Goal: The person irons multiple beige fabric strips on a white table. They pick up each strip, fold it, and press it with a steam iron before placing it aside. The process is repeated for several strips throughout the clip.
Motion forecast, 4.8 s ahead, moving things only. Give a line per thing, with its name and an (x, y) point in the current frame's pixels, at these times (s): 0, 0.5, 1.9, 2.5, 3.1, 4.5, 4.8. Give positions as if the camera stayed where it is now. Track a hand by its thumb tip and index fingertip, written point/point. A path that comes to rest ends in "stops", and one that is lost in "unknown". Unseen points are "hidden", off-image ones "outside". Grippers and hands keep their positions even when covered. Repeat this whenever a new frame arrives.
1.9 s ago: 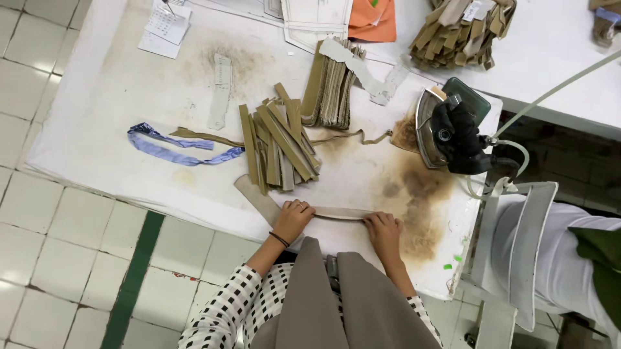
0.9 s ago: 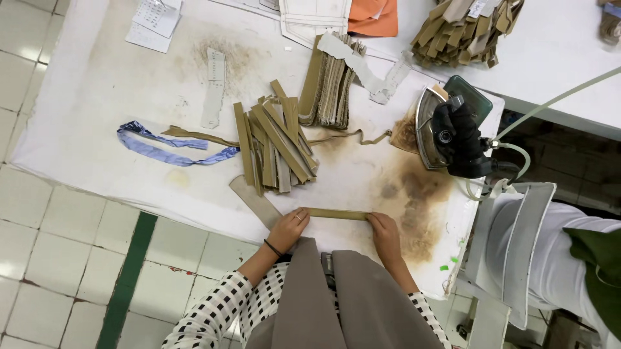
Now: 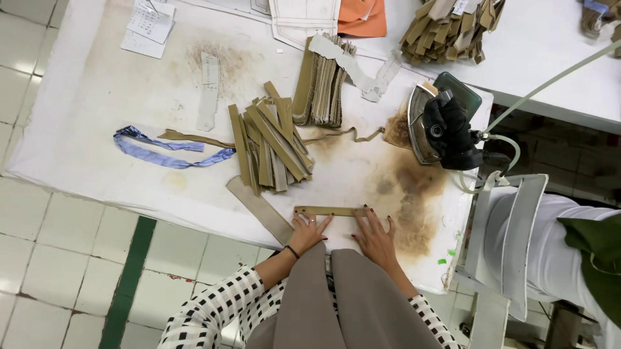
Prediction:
steam iron with black handle: (442, 129) (442, 129) (407, 220) (366, 218) (355, 208) (441, 143) (438, 144)
beige fabric strip: (330, 211) (329, 211) (333, 214) (327, 212) (321, 210) (335, 214) (303, 210)
left hand: (326, 237)/(331, 214) (332, 234)/(339, 212) (331, 227)/(341, 211) (309, 225)/(312, 217) (304, 220)/(305, 217) (300, 215)/(298, 209) (292, 213)/(295, 206)
right hand: (350, 232)/(355, 211) (351, 232)/(355, 212) (400, 213)/(415, 204) (349, 208)/(370, 205) (337, 198)/(358, 196) (392, 137)/(412, 119) (308, 214)/(306, 214)

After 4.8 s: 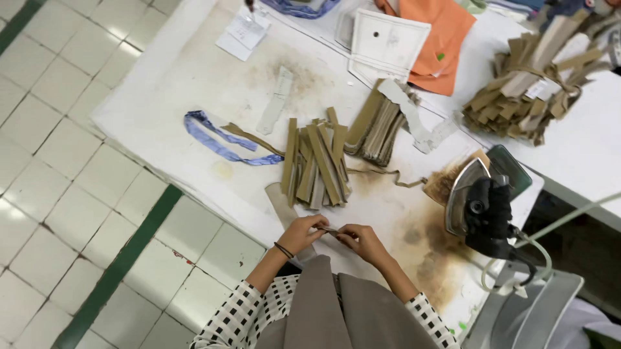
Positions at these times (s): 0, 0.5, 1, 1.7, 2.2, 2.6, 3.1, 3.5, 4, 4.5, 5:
beige fabric strip: (332, 231) (328, 151) (335, 170) stops
beige fabric strip: (283, 208) (283, 208) (289, 218) (290, 218) (288, 218) (289, 218) (288, 216) (289, 218) (288, 221) (353, 249) (380, 252)
left hand: (324, 231)/(328, 226) (271, 231)/(272, 224) (293, 258)/(297, 252) (294, 259)/(295, 254) (295, 260)/(296, 253) (295, 254)/(297, 253) (295, 258)/(296, 253) (296, 258)/(295, 254) (291, 238)/(308, 222) (327, 226)/(333, 212) (262, 221)/(252, 183)
right hand: (338, 237)/(336, 236) (301, 179)/(305, 169) (310, 259)/(304, 256) (306, 256)/(301, 254) (307, 253)/(302, 254) (303, 251)/(304, 252) (306, 251)/(305, 250) (307, 251)/(307, 251) (309, 250)/(303, 251) (391, 281)/(388, 275) (406, 276)/(409, 275)

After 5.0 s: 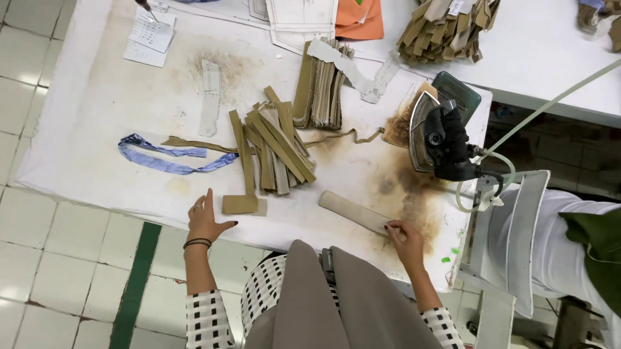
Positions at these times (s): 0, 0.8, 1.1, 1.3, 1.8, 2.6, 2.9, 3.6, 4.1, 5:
beige fabric strip: (357, 213) (349, 211) (351, 211) (355, 213) (354, 214) (352, 211) (270, 207) (228, 207) stops
left hand: (233, 224)/(210, 190) (318, 203)/(315, 202) (320, 204)/(321, 204) (323, 206)/(324, 205) (320, 204)/(315, 202) (339, 232)/(333, 202) (244, 212)/(247, 209) (325, 225)/(328, 207) (334, 216)/(338, 210) (316, 199)/(311, 201)
right hand: (387, 227)/(389, 226) (387, 216)/(387, 212) (389, 217)/(387, 215) (392, 219)/(392, 217) (396, 219)/(397, 215) (388, 219)/(387, 215) (379, 221)/(380, 214) (369, 227)/(368, 217) (349, 222)/(347, 216) (380, 215)/(383, 218)

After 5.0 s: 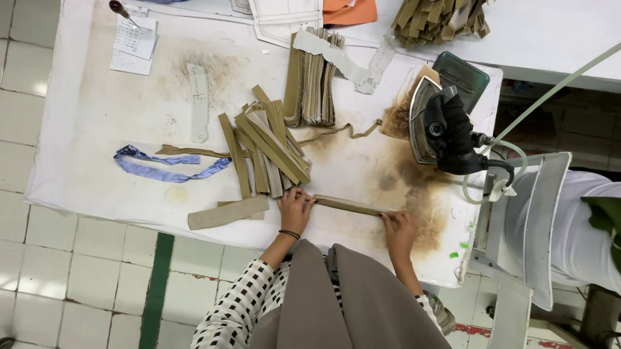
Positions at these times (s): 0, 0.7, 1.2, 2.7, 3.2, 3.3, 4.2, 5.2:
steam iron with black handle: (442, 128) (442, 128) (442, 128) (442, 128) (442, 128) (440, 125) (412, 230) (376, 222)
beige fabric strip: (348, 206) (355, 204) (353, 203) (356, 204) (355, 204) (354, 204) (352, 204) (322, 202)
left hand: (314, 200)/(309, 202) (315, 198)/(308, 201) (314, 195)/(309, 198) (346, 220)/(357, 202) (344, 223)/(356, 205) (345, 223)/(356, 205) (344, 220)/(356, 205) (308, 205)/(315, 199)
right hand: (382, 213)/(385, 216) (391, 214)/(394, 219) (391, 216)/(397, 218) (376, 226)/(381, 211) (433, 144)/(439, 134) (441, 105)/(469, 95) (409, 232)/(424, 219) (363, 231)/(376, 220)

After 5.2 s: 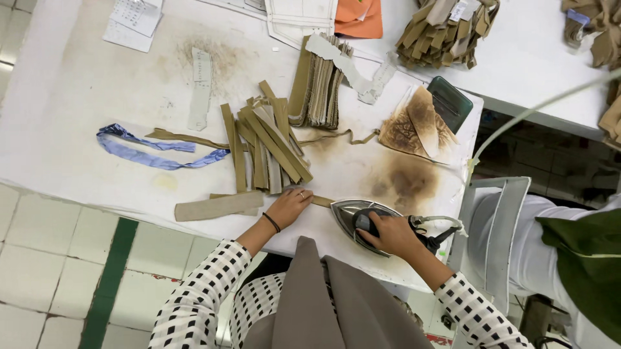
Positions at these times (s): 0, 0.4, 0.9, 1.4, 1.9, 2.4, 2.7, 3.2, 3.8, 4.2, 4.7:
steam iron with black handle: (369, 226) (348, 221) (331, 211) (362, 220) (352, 217) (385, 215) (428, 191) (433, 161) stops
beige fabric strip: hidden hidden hidden hidden hidden hidden hidden hidden hidden (274, 203) (254, 214)
beige fabric strip: (323, 202) (315, 202) (315, 202) (315, 202) (315, 202) (315, 202) (315, 202) (348, 210) (330, 208) (343, 189) (346, 216)
left hand: (304, 204)/(311, 199) (284, 206)/(299, 196) (251, 234)/(260, 224) (264, 229)/(274, 221) (267, 222)/(275, 215) (285, 209)/(295, 203) (297, 208)/(299, 202) (308, 204)/(307, 200) (307, 206)/(308, 204) (242, 227)/(242, 223) (207, 217)/(205, 215)
right hand: (361, 232)/(372, 223) (339, 231)/(349, 217) (318, 218)/(330, 202) (352, 228)/(363, 212) (343, 225)/(353, 209) (376, 217)/(391, 205) (429, 175)/(446, 174) (387, 158)/(396, 145) (313, 199)/(313, 198) (373, 186)/(368, 183) (383, 216)/(381, 215)

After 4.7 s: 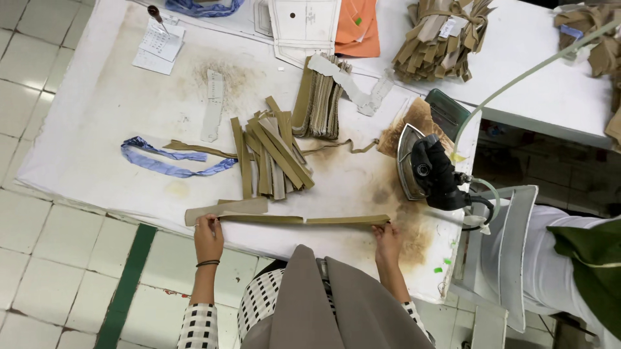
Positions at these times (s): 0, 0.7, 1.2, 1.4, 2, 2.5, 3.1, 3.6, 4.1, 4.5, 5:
steam iron with black handle: (429, 169) (429, 169) (429, 169) (429, 169) (429, 169) (429, 169) (429, 169) (382, 228) (345, 235) (366, 234) (443, 176)
beige fabric strip: (260, 219) (243, 220) stops
beige fabric strip: (347, 220) (356, 229) (343, 224) (345, 225) (351, 226) (348, 223) (348, 227) (335, 224) (325, 222) (316, 219) (358, 233)
left hand: (216, 220)/(215, 219) (316, 227)/(317, 217) (319, 221)/(318, 219) (317, 217)/(316, 217) (324, 222)/(325, 223) (323, 236)/(329, 224) (315, 221)/(320, 219) (313, 218)/(311, 209) (299, 213)/(300, 207) (288, 205)/(291, 200) (347, 238)/(348, 221)
right hand: (386, 223)/(385, 222) (376, 233)/(382, 219) (367, 233)/(366, 230) (372, 232)/(374, 231) (376, 233)/(376, 232) (362, 246)/(365, 232) (422, 146)/(438, 144) (381, 230)/(393, 215) (332, 243)/(341, 228) (354, 240)/(365, 225) (451, 152)/(463, 163)

